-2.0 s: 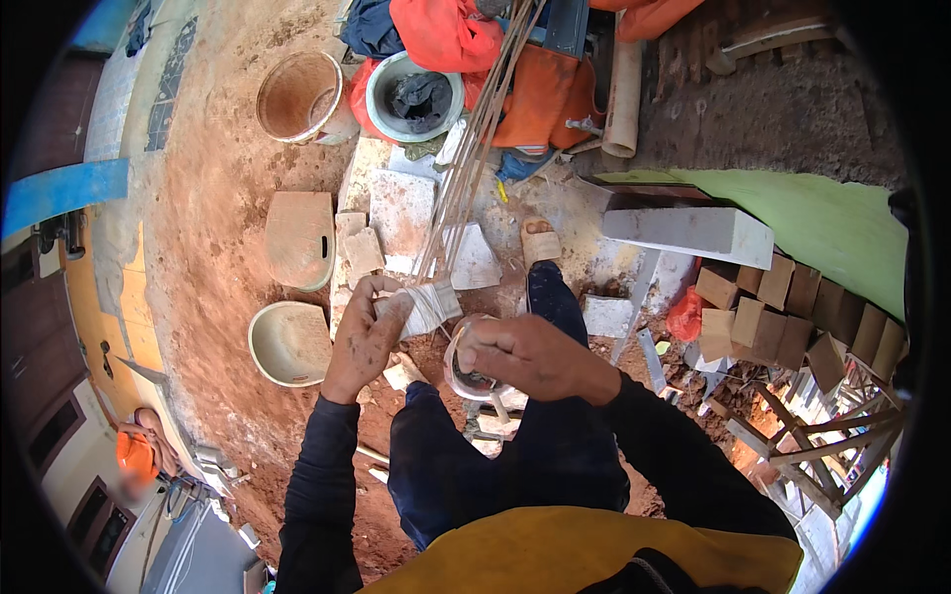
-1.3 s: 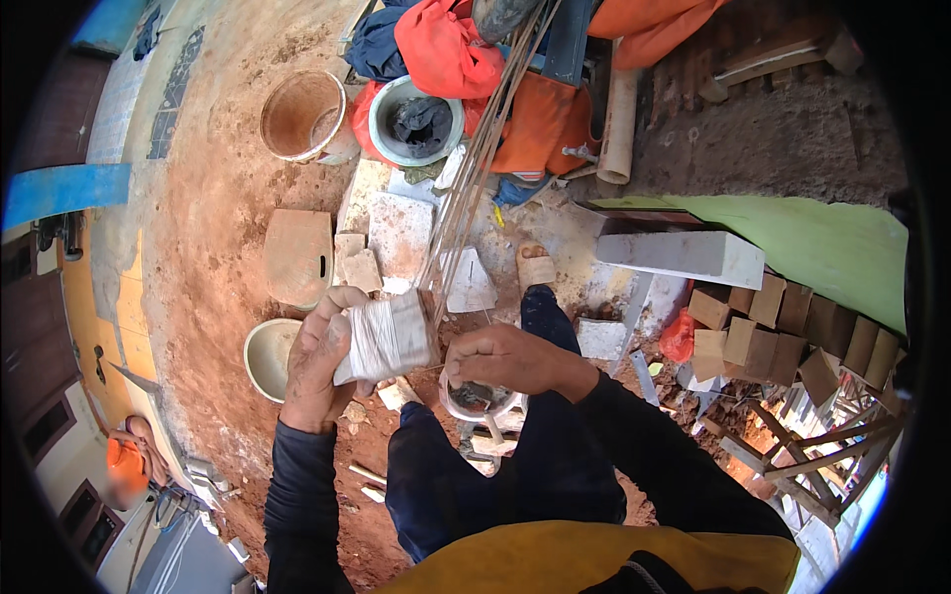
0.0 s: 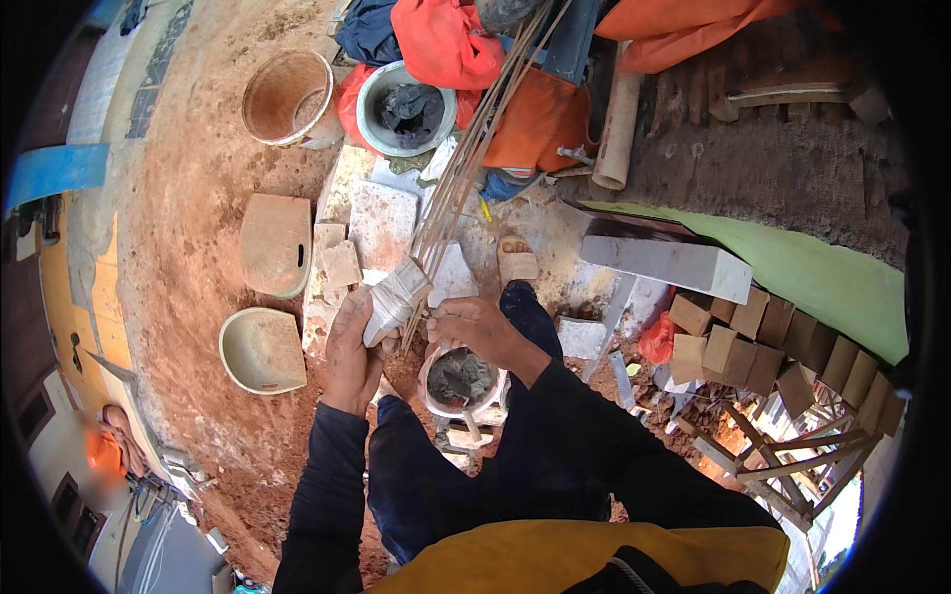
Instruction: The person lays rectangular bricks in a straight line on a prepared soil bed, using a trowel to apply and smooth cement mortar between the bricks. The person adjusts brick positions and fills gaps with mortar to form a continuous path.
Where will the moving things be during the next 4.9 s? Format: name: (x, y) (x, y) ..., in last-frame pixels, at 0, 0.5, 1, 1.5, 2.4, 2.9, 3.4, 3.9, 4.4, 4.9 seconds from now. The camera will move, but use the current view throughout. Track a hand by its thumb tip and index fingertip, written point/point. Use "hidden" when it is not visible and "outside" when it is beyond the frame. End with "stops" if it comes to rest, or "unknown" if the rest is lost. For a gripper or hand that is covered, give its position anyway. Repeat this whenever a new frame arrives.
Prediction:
wooden block wound with white string: (395, 300) (398, 128) (389, 126) (389, 126) hidden hidden hidden hidden hidden hidden
white-pink mortar bucket with yellow handle: (462, 380) (462, 380) (462, 380) (462, 380) (462, 380) (462, 380) (464, 383) (460, 419) (457, 402) (457, 391)
steel trowel with wooden handle: (470, 422) (470, 422) (470, 422) (470, 422) (470, 422) (470, 422) (456, 391) (457, 405) (452, 431) (469, 428)
left hand: (373, 300)/(387, 297) (342, 193)/(361, 206) (297, 438)/(305, 436) (202, 396)/(195, 379) (280, 432)/(277, 413) (398, 363)/(393, 338) (435, 330)/(439, 319) (439, 390)/(439, 378) (423, 353)/(428, 339) (421, 341)/(428, 328)
right hand: (437, 325)/(431, 328) (437, 135)/(447, 134) (601, 407)/(601, 413) (599, 494)/(611, 491) (507, 565)/(518, 555) (458, 439)/(477, 432) (444, 403)/(449, 395) (458, 412)/(464, 406) (445, 439)/(447, 429) (467, 429)/(456, 427)

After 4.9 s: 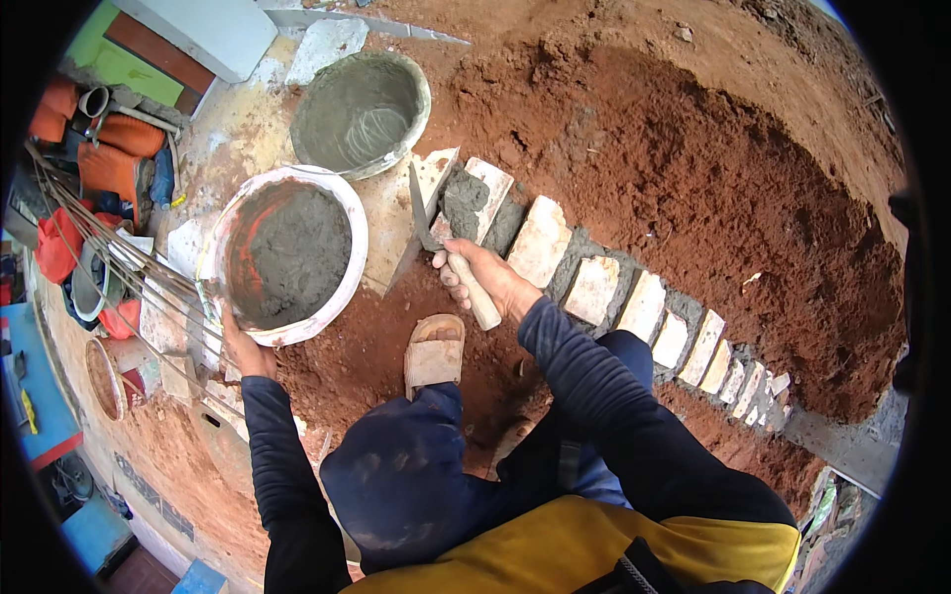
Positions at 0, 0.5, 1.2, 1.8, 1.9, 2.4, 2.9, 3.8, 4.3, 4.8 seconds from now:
steel trowel with wooden handle: (434, 241) (452, 255) (422, 256) (431, 257) (429, 263) (415, 242) (429, 247) (423, 258) (436, 271) (468, 246)
right hand: (454, 247)/(445, 271) (459, 252)/(455, 274) (422, 261)/(415, 280) (435, 264)/(431, 284) (433, 268)/(430, 289) (417, 246)/(412, 270) (430, 257)/(424, 277) (423, 266)/(418, 290) (444, 282)/(452, 296) (475, 258)/(481, 266)

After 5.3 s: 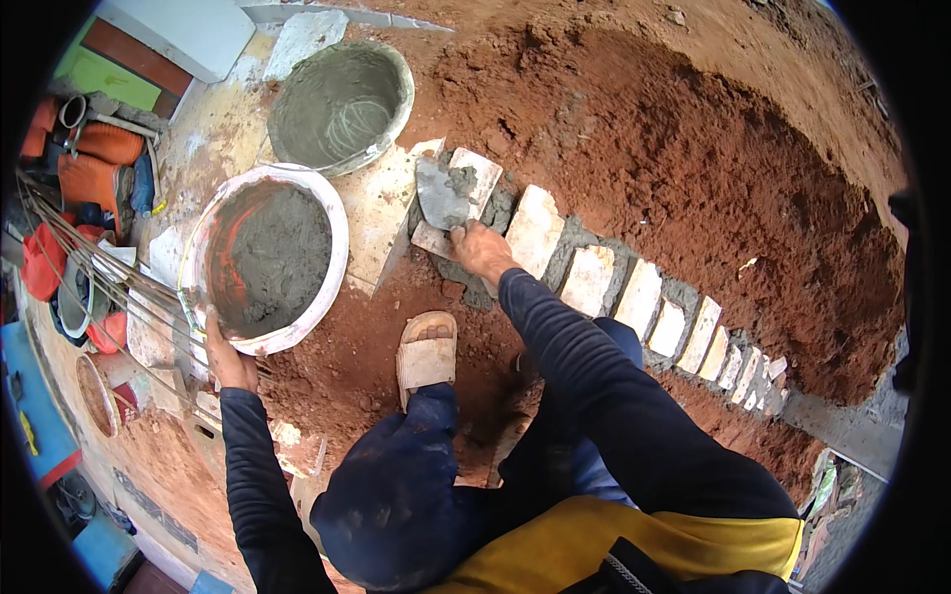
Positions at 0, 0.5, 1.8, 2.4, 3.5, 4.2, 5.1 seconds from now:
white-pink mortar bucket with yellow handle: (266, 258) (286, 261) (275, 261) (276, 262) (269, 260) (274, 260) (280, 260)
steel trowel with wooden handle: (449, 212) (434, 189) (447, 208) (443, 205) (455, 218) (446, 255) (363, 233)
left hand: (212, 310)/(221, 295) (247, 322)/(240, 308) (229, 316)/(234, 303) (228, 318)/(234, 305) (225, 314)/(230, 308) (230, 314)/(233, 311) (242, 314)/(238, 310)
right hand: (453, 234)/(467, 237) (486, 219)/(504, 203) (462, 209)/(456, 232) (442, 206)/(437, 227) (452, 213)/(442, 235) (455, 271)/(447, 295) (400, 234)/(430, 226)

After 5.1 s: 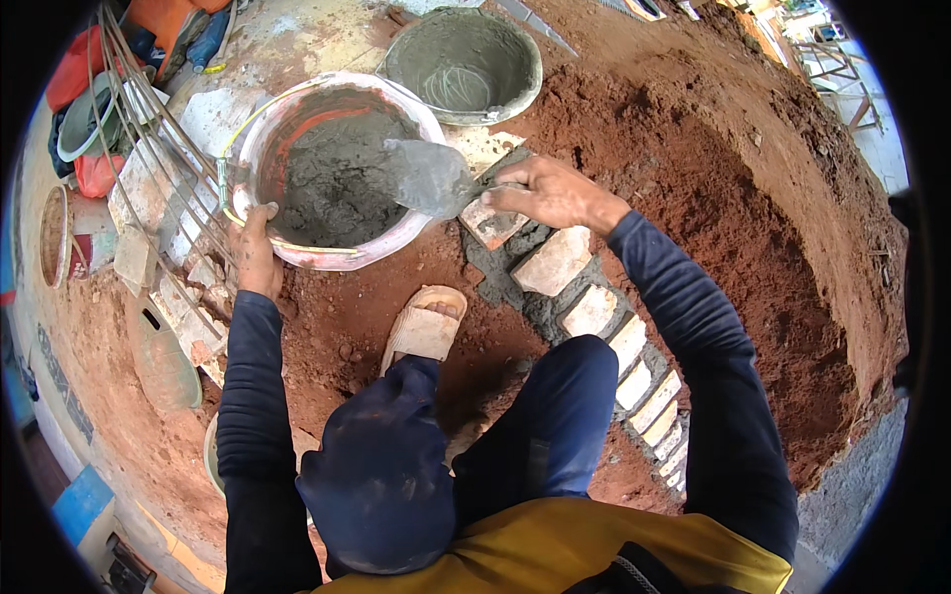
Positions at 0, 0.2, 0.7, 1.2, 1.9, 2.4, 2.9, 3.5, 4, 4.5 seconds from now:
white-pink mortar bucket with yellow handle: (337, 171) (336, 170) (337, 169) (334, 168) (314, 165) (322, 169) (357, 184) (392, 189) (320, 170) (307, 168)
steel trowel with wooden handle: (450, 183) (525, 173) (519, 231) (501, 229) (520, 212) (511, 242) (553, 225) (423, 226) (494, 250) (498, 254)
left hand: (271, 206)/(265, 201) (265, 203)/(264, 199) (264, 203)/(263, 199) (259, 204)/(260, 200) (247, 198)/(256, 184) (254, 206)/(260, 193) (287, 229)/(284, 211) (328, 227)/(321, 223) (253, 203)/(258, 193) (239, 200)/(249, 194)
right hand: (492, 200)/(509, 207) (565, 212)/(570, 195) (542, 255)/(554, 251) (520, 246)/(521, 259) (520, 233)/(527, 242) (516, 269)/(525, 266) (569, 277)/(574, 272) (440, 235)/(452, 227) (498, 278)/(486, 304) (501, 276)/(481, 296)

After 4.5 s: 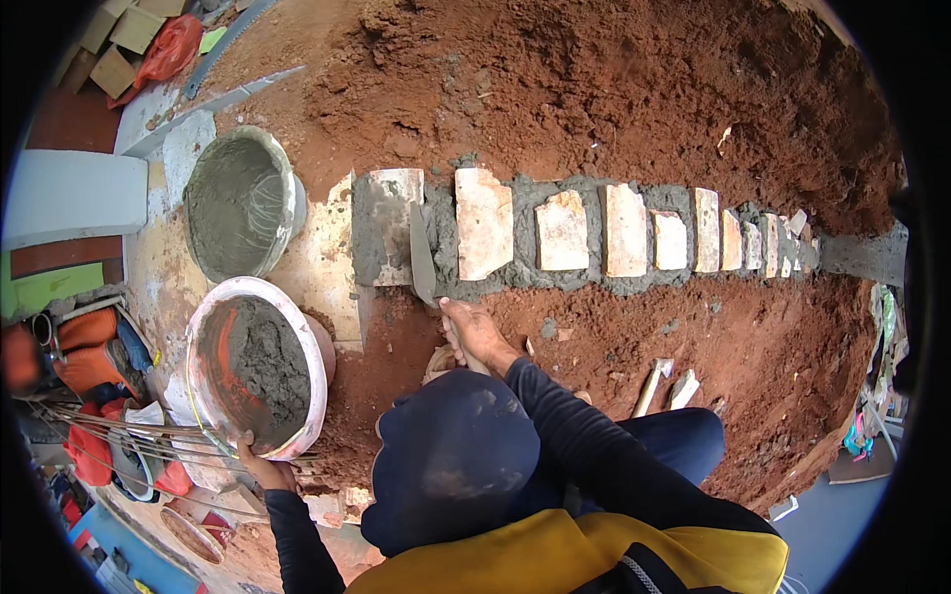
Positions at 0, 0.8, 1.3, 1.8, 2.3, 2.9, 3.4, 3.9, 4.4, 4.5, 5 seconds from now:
white-pink mortar bucket with yellow handle: (259, 368) (261, 365) (292, 357) (306, 345) (270, 360) stops
steel trowel with wooden handle: (428, 282) (481, 230) (338, 284) (350, 380) (407, 300) (455, 255) (443, 241) (480, 214) (468, 237) (473, 262) (439, 278)
left hand: (246, 436)/(249, 421) (248, 433)/(248, 418) (292, 435)/(287, 427) (288, 415)/(260, 401) (242, 432)/(248, 412) stops
right hand: (448, 297)/(450, 325) (492, 254)/(508, 252) (392, 309)/(402, 285) (367, 392)/(391, 373) (428, 313)/(447, 337) (460, 264)/(459, 288) (454, 256)/(463, 281) (510, 240)/(521, 227) (494, 243)/(507, 242) (500, 262)/(513, 257) (465, 297)/(476, 289)

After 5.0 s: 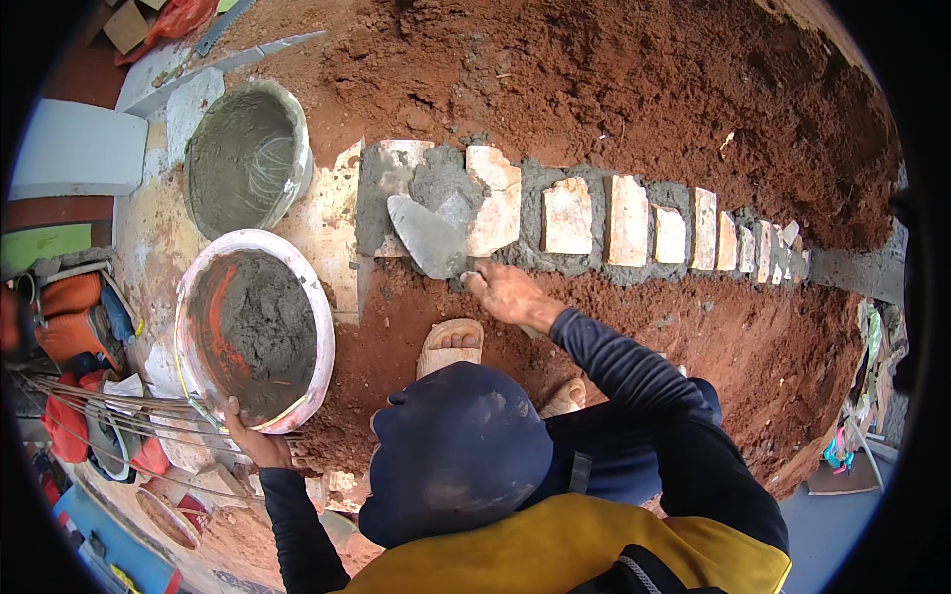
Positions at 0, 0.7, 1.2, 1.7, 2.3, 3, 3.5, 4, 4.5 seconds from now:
white-pink mortar bucket with yellow handle: (256, 331) (252, 334) (252, 331) (251, 331) (252, 331) (245, 331) (290, 322) (309, 314) (258, 327)
steel trowel with wooden handle: (443, 252) (483, 251) (496, 248) (493, 256) (503, 221) (492, 241) (347, 265) (346, 348) (481, 256)
left hand: (230, 401)/(233, 381) (227, 402)/(231, 383) (229, 402)/(232, 382) (229, 401)/(231, 382) (231, 402)/(235, 383) (230, 401)/(231, 384) (285, 411)/(268, 397) (292, 392)/(270, 382) (239, 400)/(241, 383)
right hand: (470, 272)/(479, 267) (476, 264)/(473, 283) (492, 270)/(481, 289) (496, 282)/(513, 283) (496, 240)/(504, 247) (500, 266)/(503, 273) (414, 288)/(419, 263) (375, 354)/(405, 352) (507, 278)/(514, 311)

